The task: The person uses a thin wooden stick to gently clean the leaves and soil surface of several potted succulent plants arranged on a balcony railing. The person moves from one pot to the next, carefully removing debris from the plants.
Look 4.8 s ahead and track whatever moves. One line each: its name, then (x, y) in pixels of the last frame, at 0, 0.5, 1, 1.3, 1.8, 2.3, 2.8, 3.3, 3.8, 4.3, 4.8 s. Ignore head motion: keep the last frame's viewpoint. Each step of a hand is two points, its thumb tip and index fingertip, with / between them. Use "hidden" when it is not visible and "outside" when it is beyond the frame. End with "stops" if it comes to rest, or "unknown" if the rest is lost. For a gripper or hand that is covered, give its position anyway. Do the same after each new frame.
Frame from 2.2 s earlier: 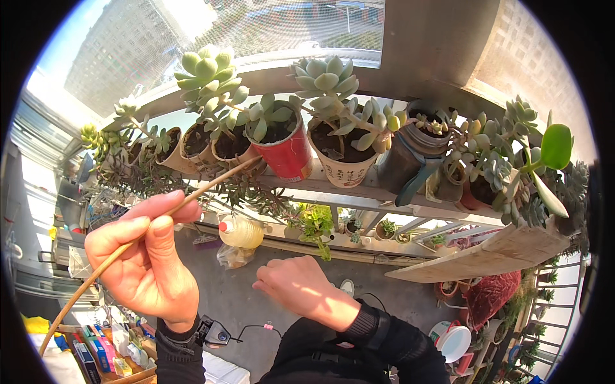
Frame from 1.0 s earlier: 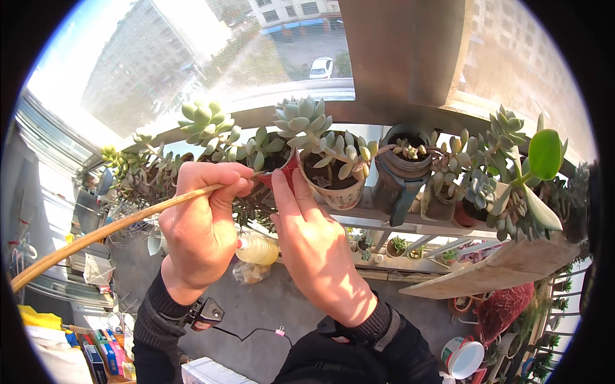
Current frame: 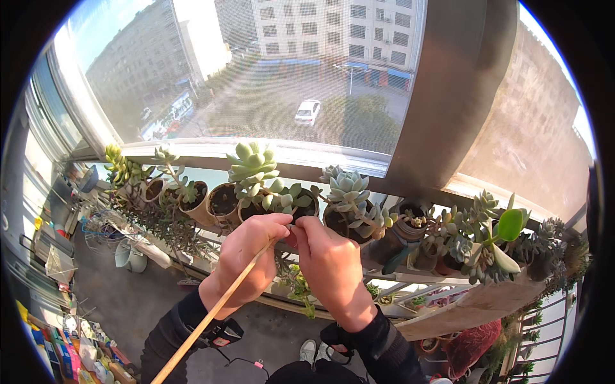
thin wooden stick: (221, 303) (202, 299) (194, 290) (191, 266) (190, 277) (207, 299) (176, 295) (181, 298) (170, 278) (190, 271) (213, 266)
left hand: (272, 235)/(281, 229) (269, 235)/(269, 234) (263, 233)/(260, 232) (266, 231)/(262, 231) (264, 231)/(261, 232) (270, 235)/(269, 237) (259, 231)/(260, 232) (264, 236)/(264, 230) (253, 233)/(246, 228) (262, 237)/(248, 230) (264, 236)/(251, 230)
right hand: (297, 231)/(301, 229) (300, 237)/(301, 226) (301, 235)/(302, 227) (302, 237)/(303, 227) (302, 235)/(304, 228) (300, 237)/(301, 228) (300, 236)/(302, 228) (298, 237)/(300, 227) (317, 255)/(315, 239) (326, 264)/(324, 249) (326, 265)/(326, 251)

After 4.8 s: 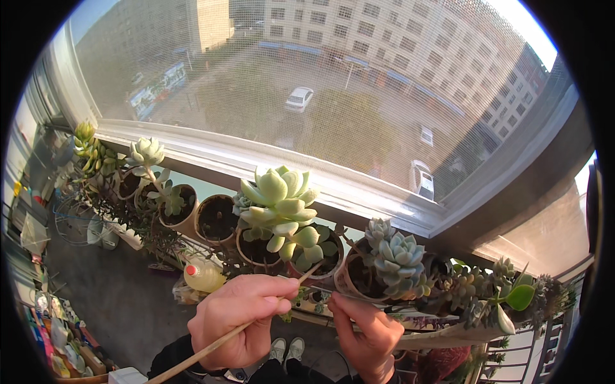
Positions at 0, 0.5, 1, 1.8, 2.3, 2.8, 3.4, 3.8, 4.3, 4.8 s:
thin wooden stick: (221, 341) (225, 337) (207, 339) (234, 351) (216, 305) (215, 337) (232, 310) (237, 327) (236, 351) (250, 378)
long-stemmed succulent cutting: (349, 241) (349, 241) (349, 241) (349, 241) (349, 241) (349, 241) (349, 241) (352, 253) (348, 254) (345, 268)
left hand: (287, 301)/(270, 295) (286, 299)/(275, 291) (262, 310)/(248, 302) (322, 301)/(315, 301) (320, 299)/(308, 295) (279, 324)/(255, 315) (299, 295)/(286, 291) (281, 311)/(265, 309) (291, 324)/(271, 324) (301, 348)/(280, 349)
right hand: (334, 307)/(338, 295) (334, 307)/(339, 295) (332, 311)/(338, 299) (360, 299)/(372, 286) (353, 290)/(365, 276) (348, 307)/(358, 295) (350, 292)/(369, 271) (355, 286)/(365, 270) (356, 287)/(362, 274) (359, 287)/(368, 274)

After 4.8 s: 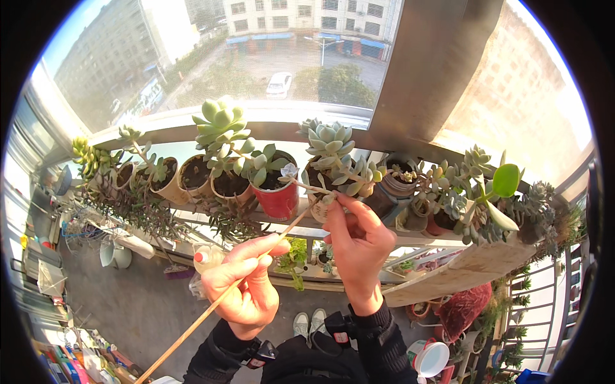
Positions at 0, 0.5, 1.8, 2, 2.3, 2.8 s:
thin wooden stick: (223, 297) (206, 288) (176, 215) (188, 195) (184, 217) (179, 205)
long-stemmed succulent cutting: (306, 185) (408, 210) (308, 273) (309, 272) (310, 267) (314, 253)
left hand: (269, 260)/(248, 262) (254, 250)/(234, 254) (260, 184)/(248, 184) (275, 173)/(265, 171) (258, 188)/(248, 187) (274, 178)/(262, 177)
right hand: (330, 208)/(336, 193) (376, 222)/(361, 209) (341, 258)/(330, 248) (342, 257)/(331, 247) (343, 254)/(337, 243) (348, 248)/(344, 237)

